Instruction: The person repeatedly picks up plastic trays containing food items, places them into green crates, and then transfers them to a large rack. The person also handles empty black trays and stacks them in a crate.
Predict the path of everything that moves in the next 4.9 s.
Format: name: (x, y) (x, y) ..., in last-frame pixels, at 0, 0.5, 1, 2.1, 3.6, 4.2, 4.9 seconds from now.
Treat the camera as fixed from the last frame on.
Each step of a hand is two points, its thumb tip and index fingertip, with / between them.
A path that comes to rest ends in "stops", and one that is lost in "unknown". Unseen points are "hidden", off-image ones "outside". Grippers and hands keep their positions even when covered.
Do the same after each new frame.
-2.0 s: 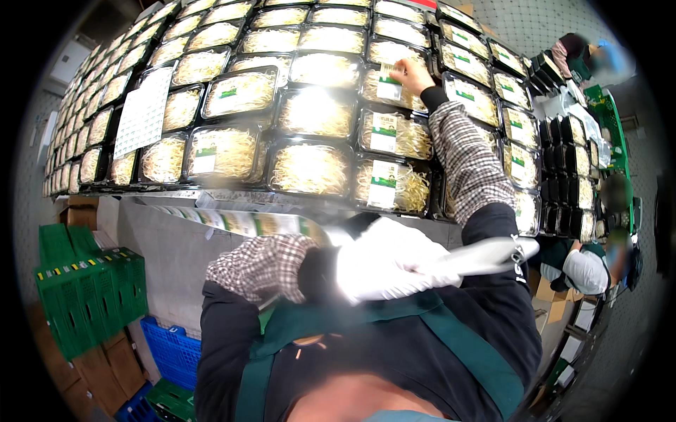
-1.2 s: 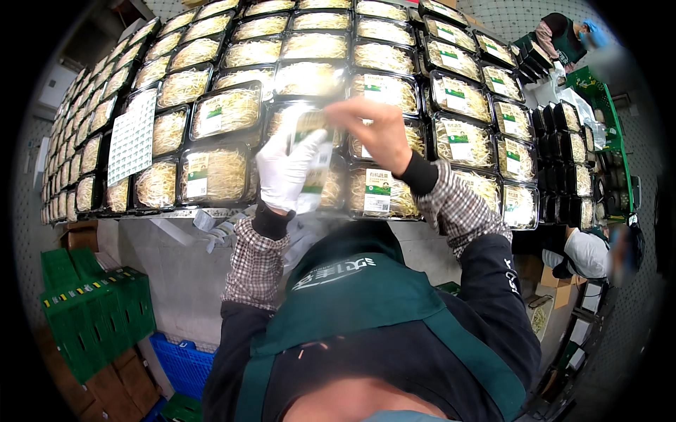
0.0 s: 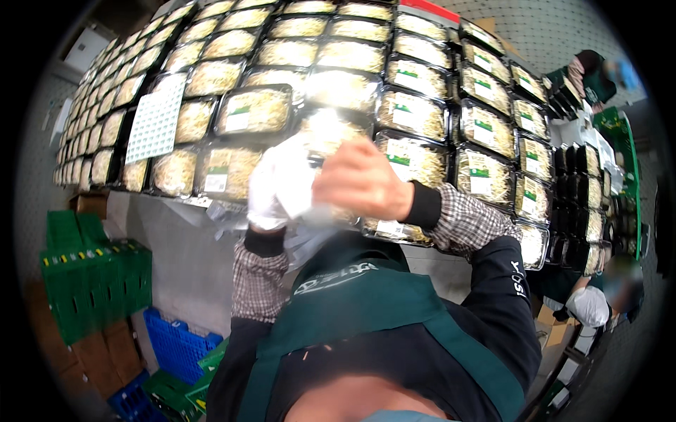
strip of labels on backing paper: (304, 190) (308, 172) (306, 141) (260, 185) (290, 268) (281, 244) (250, 242)
green and white label: (315, 169) (414, 51) stops
green and white label: hidden (310, 163) (305, 125) (404, 23) hidden hidden hidden
green and white label: hidden hidden hidden hidden (334, 191) (306, 194) (306, 194)
green and white label: hidden hidden hidden hidden (301, 261) (276, 243) (313, 137)
left hand: (272, 154)/(294, 145) (311, 208)/(318, 197) (304, 177)/(308, 170) (265, 194)/(261, 185) (290, 280)/(292, 270) (276, 250)/(280, 241) (250, 258)/(253, 244)
right hand: (330, 169)/(325, 169) (414, 40)/(419, 37) (369, 57)/(360, 57) (411, 24)/(418, 16) (350, 186)/(348, 181) (296, 234)/(291, 220) (318, 131)/(331, 110)

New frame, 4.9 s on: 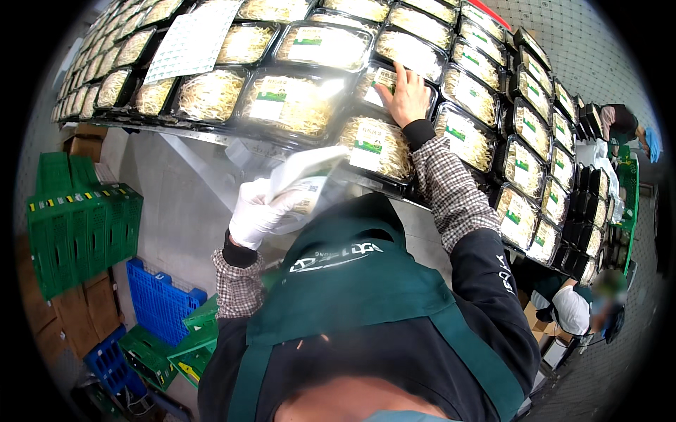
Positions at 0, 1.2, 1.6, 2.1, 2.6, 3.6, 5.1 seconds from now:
strip of labels on backing paper: (304, 179) (334, 168) (350, 137) (322, 118) (342, 127) (337, 90) (365, 46)
green and white label: hidden (348, 156) (356, 124) (324, 105) (398, 48) stops
green and white label: hidden hidden hidden hidden (353, 108) (407, 18) (414, 19)
green and white label: hidden hidden hidden hidden hidden (317, 113) outside
left hand: (302, 198)/(305, 182) (337, 189)/(337, 162) (355, 130)/(353, 112) (335, 106)/(330, 99) (339, 140)/(343, 132) (334, 101)/(331, 93) (361, 26)/(356, 18)
right hand: (381, 84)/(399, 68) (366, 155)/(367, 136) (401, 95)/(401, 82) (359, 93)/(352, 82) (401, 45)/(418, 32) (409, 21)/(423, 11) (377, 28)/(373, 14)

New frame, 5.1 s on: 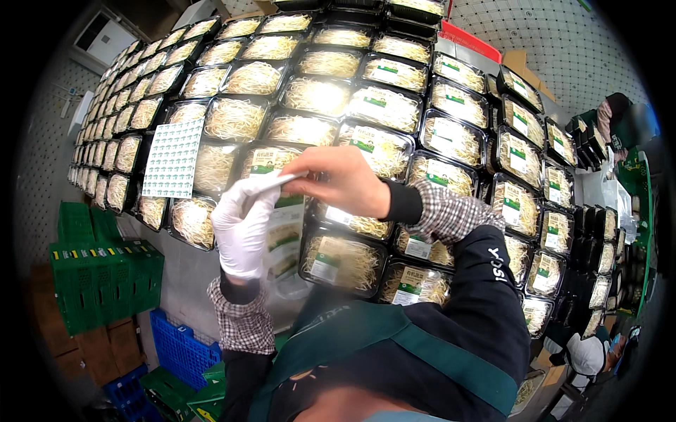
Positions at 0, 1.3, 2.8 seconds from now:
strip of labels on backing paper: (283, 216) (244, 234) (226, 201)
green and white label: (285, 190) (375, 46) (375, 46)
green and white label: hidden (218, 230) (266, 42)
left hand: (277, 190)/(273, 178) (248, 241)/(232, 208) (228, 189)/(228, 167)
right hand: (293, 188)/(285, 173) (252, 212)/(247, 200) (233, 161)/(227, 157)

